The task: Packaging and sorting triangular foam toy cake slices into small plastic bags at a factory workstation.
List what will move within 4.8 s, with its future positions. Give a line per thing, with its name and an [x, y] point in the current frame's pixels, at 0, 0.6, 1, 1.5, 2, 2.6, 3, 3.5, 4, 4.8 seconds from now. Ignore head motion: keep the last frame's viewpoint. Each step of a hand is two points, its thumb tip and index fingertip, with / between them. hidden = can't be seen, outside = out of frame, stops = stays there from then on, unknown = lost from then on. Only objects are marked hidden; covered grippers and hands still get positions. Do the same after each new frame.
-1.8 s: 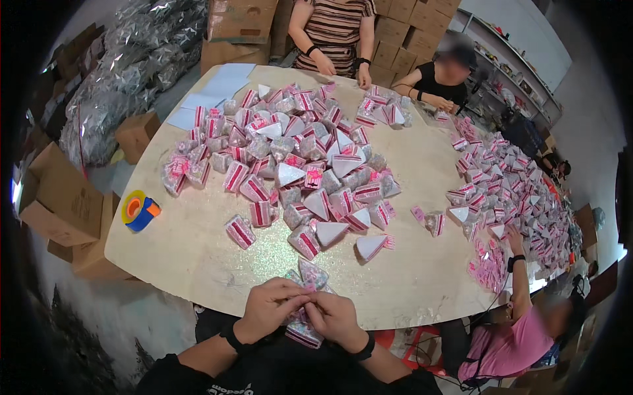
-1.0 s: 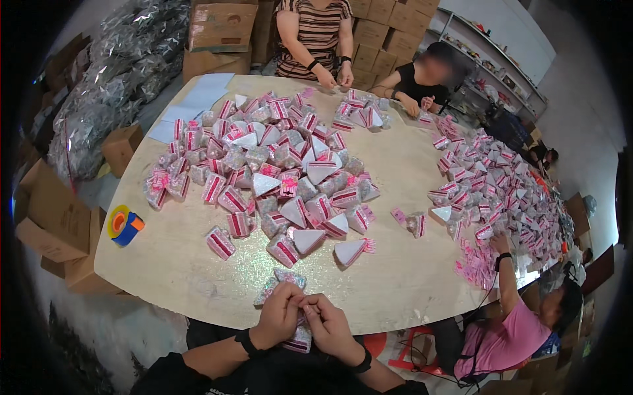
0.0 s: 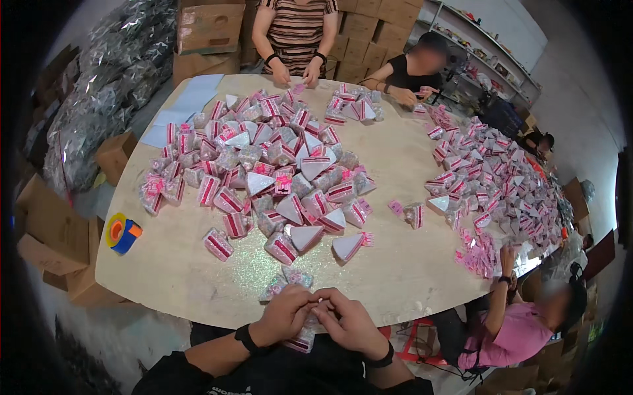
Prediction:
left hand: [312, 304]/[314, 305] [307, 304]/[313, 304] [303, 301]/[305, 306] [301, 300]/[303, 305] [321, 308]/[324, 312] [313, 291]/[315, 298] stops
right hand: [319, 313]/[316, 299] [314, 300]/[311, 286] [341, 297]/[340, 283] [378, 293]/[378, 279] [327, 304]/[323, 288] [332, 289]/[330, 274] [329, 297]/[330, 284] [327, 297]/[328, 291] [321, 302]/[320, 294] [309, 308]/[309, 295]

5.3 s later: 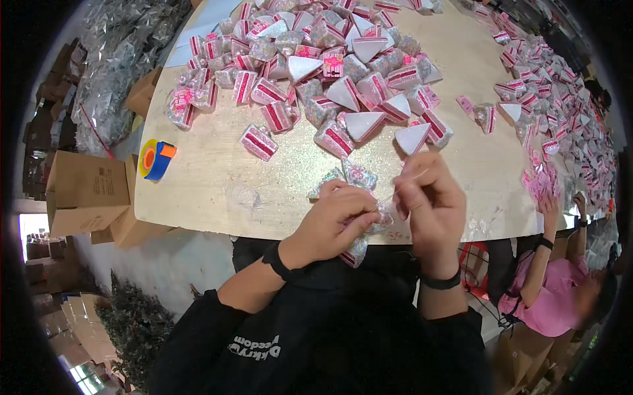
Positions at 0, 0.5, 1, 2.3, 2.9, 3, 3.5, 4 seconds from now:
bunch of bagged foam cake slices on strings: [353, 205] [339, 200] [335, 192] [347, 205] stops
left hand: [370, 217]/[371, 212] [333, 200]/[352, 178] [366, 223]/[362, 229] [348, 202]/[351, 228] [345, 197]/[345, 224] [345, 195]/[348, 222] [347, 203]/[353, 226] [349, 207]/[364, 223]
right hand: [403, 185]/[404, 185] [372, 219]/[368, 215] [367, 208]/[369, 205] [363, 207]/[358, 193] [364, 216]/[363, 207] [364, 223]/[364, 214] [363, 214]/[359, 203] [366, 215]/[361, 194]

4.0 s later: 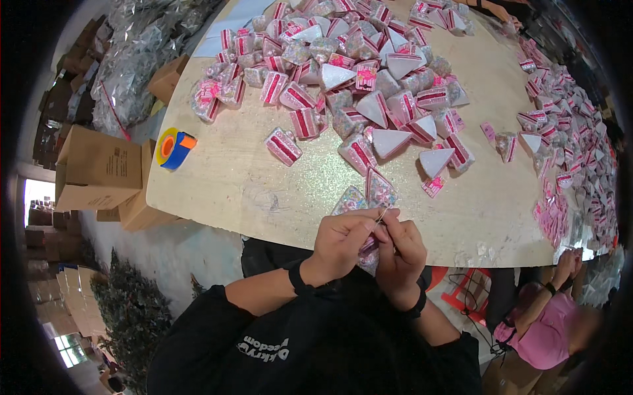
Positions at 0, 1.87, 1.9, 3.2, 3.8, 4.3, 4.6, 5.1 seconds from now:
bunch of bagged foam cake slices on strings: [368, 217] [373, 218] [373, 218] [373, 217] [368, 222] [364, 235] [344, 233] [199, 111]
left hand: [370, 224]/[382, 241] [377, 226]/[387, 222] [376, 225]/[387, 220] [384, 241]/[394, 234] [411, 258]/[415, 251] [404, 239]/[399, 236] [348, 178]/[346, 181] [146, 37]/[156, 40]
right hand: [384, 233]/[383, 213] [393, 234]/[397, 230] [393, 235]/[398, 231] [513, 250]/[503, 250] [454, 241]/[456, 242] [453, 240]/[453, 240] [445, 234]/[445, 228] [446, 235]/[449, 221]

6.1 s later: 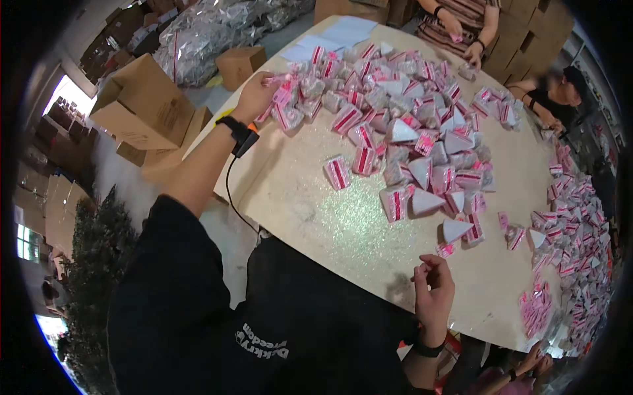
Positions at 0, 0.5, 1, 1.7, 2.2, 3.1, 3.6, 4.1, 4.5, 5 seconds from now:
bagged foam cake slice with pink tag: [455, 231] [455, 231] [451, 229] hidden hidden [383, 236] [375, 238] [377, 229] [380, 231] [391, 249]
left hand: [276, 84]/[273, 78] [274, 204]/[275, 222] [308, 184]/[304, 208] [396, 278]/[406, 229] [364, 179]/[374, 180] [382, 211]/[385, 199] [358, 183]/[373, 180] [356, 169]/[373, 174] [394, 202]/[392, 191] [372, 175]/[385, 177]
right hand: [417, 270]/[422, 261] [465, 262]/[475, 256] [440, 260]/[453, 260] [385, 258]/[380, 253] [323, 283]/[328, 253] [320, 292]/[328, 272] [318, 292]/[325, 276] [318, 289]/[331, 277] [322, 284]/[330, 271] [318, 285]/[322, 269]

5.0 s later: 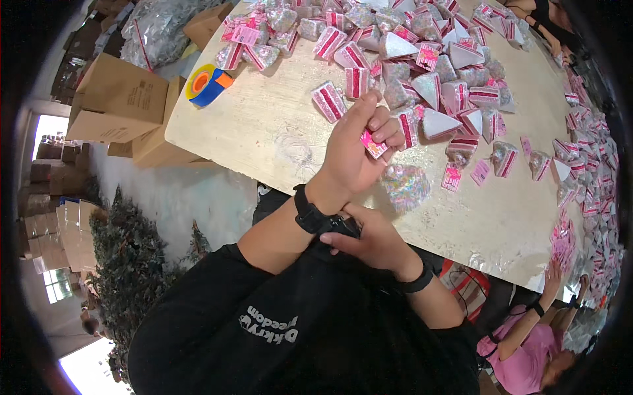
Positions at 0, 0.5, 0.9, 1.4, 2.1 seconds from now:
bagged foam cake slice with pink tag: [405, 186] [400, 186] [362, 163] [347, 152] hidden
left hand: [366, 96]/[382, 95] [386, 113]/[394, 110] [429, 145]/[428, 138] [424, 161]/[421, 142] [405, 157]/[406, 125]
right hand: [324, 240]/[327, 218] [333, 255]/[333, 209] [336, 266]/[330, 228] [344, 237]/[345, 214] [354, 236]/[364, 216]

